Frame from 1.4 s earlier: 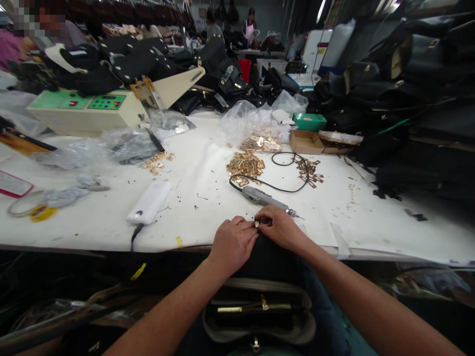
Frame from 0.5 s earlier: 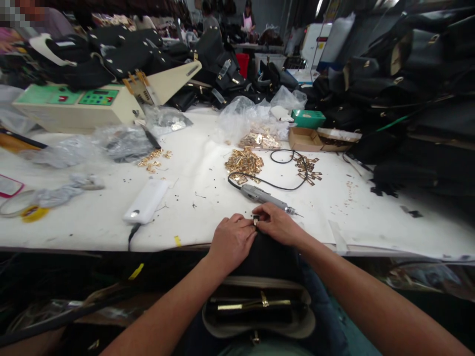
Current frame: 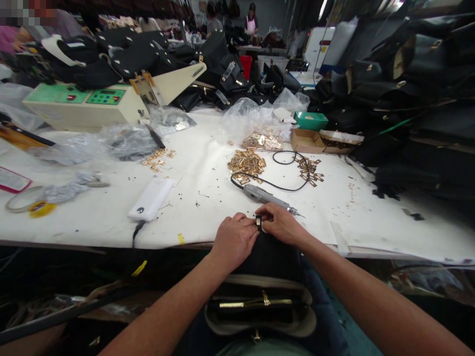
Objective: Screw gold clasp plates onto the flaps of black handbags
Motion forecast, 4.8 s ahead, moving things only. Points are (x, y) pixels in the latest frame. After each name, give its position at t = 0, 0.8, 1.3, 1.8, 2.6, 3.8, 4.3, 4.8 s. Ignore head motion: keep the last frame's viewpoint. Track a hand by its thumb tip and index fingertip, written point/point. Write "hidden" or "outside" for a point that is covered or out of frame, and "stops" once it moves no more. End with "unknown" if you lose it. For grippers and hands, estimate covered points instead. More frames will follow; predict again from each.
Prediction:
left hand: (257, 233)/(257, 234) (258, 232)/(258, 233) (257, 234)/(257, 233) (256, 233)/(254, 236) (256, 224)/(254, 229) (255, 229)/(255, 231) (255, 225)/(256, 221) (259, 230)/(257, 227)

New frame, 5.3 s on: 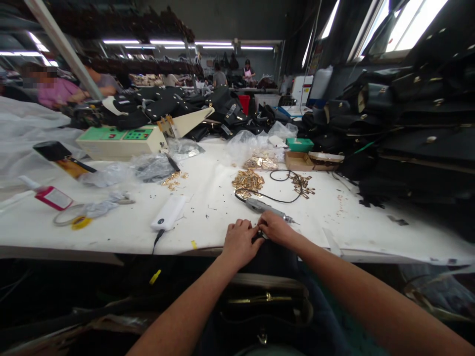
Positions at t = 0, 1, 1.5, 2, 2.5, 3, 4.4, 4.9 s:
black handbag: (264, 286) (265, 274) (264, 267) (260, 271) (261, 283) (262, 282) (259, 274) (260, 272)
gold clasp backing plate: hidden hidden hidden (305, 193) (258, 227) stops
left hand: (262, 241)/(259, 231) (259, 236)/(260, 228) stops
right hand: (261, 226)/(259, 228) (306, 216)/(305, 218) (305, 197)/(305, 198) (306, 196)/(305, 197) (263, 228)/(258, 231) (264, 229)/(256, 222) (263, 224)/(261, 227) (262, 224)/(261, 227)

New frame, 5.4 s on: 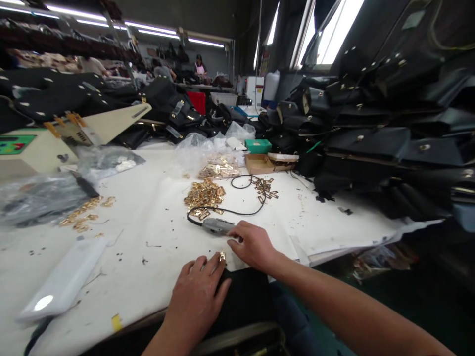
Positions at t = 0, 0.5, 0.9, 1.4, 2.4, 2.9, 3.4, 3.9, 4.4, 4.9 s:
black handbag: (234, 324) (233, 320) (233, 324) (232, 325) (227, 350) (227, 350) (227, 350) (227, 348) stops
gray electric screwdriver: (226, 228) (238, 206) (285, 191) (287, 188) (239, 217) (237, 216) (238, 217) (238, 218) (239, 207) (229, 211)
right hand: (229, 243)/(227, 238) (245, 216)/(244, 217) (276, 191)/(280, 194) (274, 186)/(277, 192) (219, 218)/(226, 223) (215, 220)/(222, 224) (217, 221)/(224, 226) (217, 222)/(223, 228) (217, 212)/(221, 218) (205, 225)/(212, 234)

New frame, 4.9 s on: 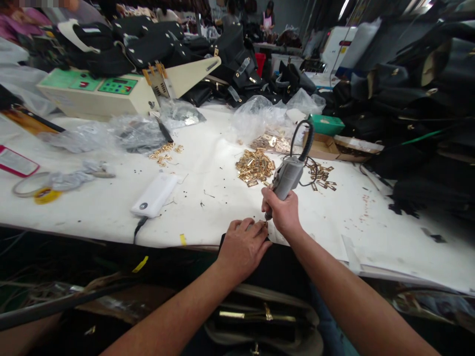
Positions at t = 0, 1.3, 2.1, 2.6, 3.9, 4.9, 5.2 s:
black handbag: (263, 295) (263, 285) (262, 287) (262, 297) stops
gray electric screwdriver: (284, 184) (371, 177) (356, 179) (301, 192) stops
right hand: (263, 190)/(266, 201) (345, 174)/(345, 181) (335, 173)/(336, 182) (282, 187)/(286, 195) (278, 189)/(282, 199) stops

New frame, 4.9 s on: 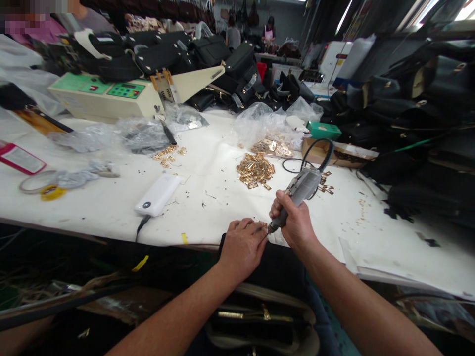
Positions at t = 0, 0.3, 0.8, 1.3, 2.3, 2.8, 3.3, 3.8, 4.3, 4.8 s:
gray electric screwdriver: (296, 196) (299, 194) (300, 196) (301, 196) (303, 197) (295, 198) (280, 200) (282, 198) (285, 194) (275, 200)
left hand: (267, 239)/(269, 233) (267, 239)/(270, 232) (267, 239)/(270, 232) (267, 238)/(271, 231) (268, 238)/(270, 230) (265, 239)/(267, 223) (265, 238)/(265, 232) (265, 238)/(265, 225) (264, 239)/(264, 236) (261, 241)/(263, 237)
right hand: (278, 191)/(281, 200) (280, 190)/(283, 200) (282, 191)/(284, 201) (283, 191)/(285, 203) (284, 192)/(286, 203) (274, 196)/(275, 206) (259, 207)/(266, 217) (263, 204)/(267, 217) (281, 202)/(284, 201) (279, 208)/(280, 197)

